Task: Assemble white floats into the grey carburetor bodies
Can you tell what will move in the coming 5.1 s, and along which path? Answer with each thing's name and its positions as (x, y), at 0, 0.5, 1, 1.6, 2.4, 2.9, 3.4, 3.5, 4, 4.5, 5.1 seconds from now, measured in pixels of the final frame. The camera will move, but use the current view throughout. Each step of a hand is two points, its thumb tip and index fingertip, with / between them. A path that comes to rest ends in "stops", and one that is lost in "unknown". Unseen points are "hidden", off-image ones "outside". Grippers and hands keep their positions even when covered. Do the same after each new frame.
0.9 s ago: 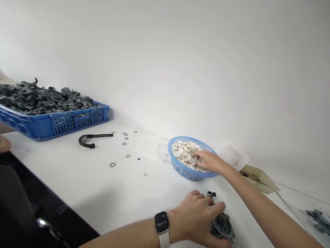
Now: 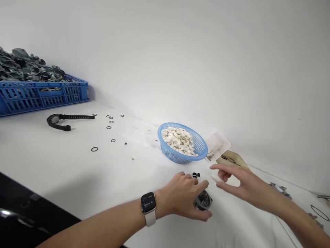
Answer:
grey carburetor body: (203, 200) (201, 197) (201, 199) (201, 196) (204, 198) (203, 197) (203, 198) (202, 198) (203, 196) (212, 198) (218, 200)
white plastic float: (217, 177) (213, 188) (210, 187) (219, 186) (199, 194) (199, 193) (200, 195) (200, 196) (200, 194) (201, 192) (201, 178)
small metal needle pin: hidden hidden hidden hidden hidden hidden hidden hidden (210, 164) (213, 191) (216, 189)
left hand: (210, 219)/(201, 190) (210, 215)/(197, 190) (210, 221)/(198, 187) (204, 220)/(204, 179) (208, 212)/(202, 192) (208, 210)/(201, 192) (207, 210)/(202, 193) (207, 209)/(203, 193) (205, 208)/(202, 191) (206, 199)/(206, 193) (206, 174)/(203, 171)
right hand: (216, 181)/(209, 168) (217, 185)/(211, 174) (215, 191)/(212, 183) (221, 190)/(217, 184) (229, 186)/(225, 179) (216, 159)/(213, 159) (204, 155)/(205, 153) (204, 155)/(205, 153) (211, 165)/(210, 166) (214, 188)/(212, 188) (216, 186)/(215, 187)

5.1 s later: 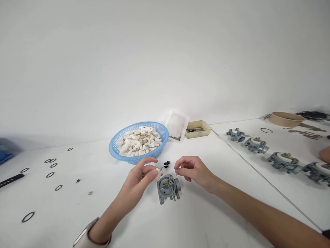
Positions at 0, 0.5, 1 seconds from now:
white plastic float: (156, 173) (151, 180) (163, 177)
left hand: (157, 167)/(159, 164) (156, 165)/(159, 170) (168, 170)/(170, 175)

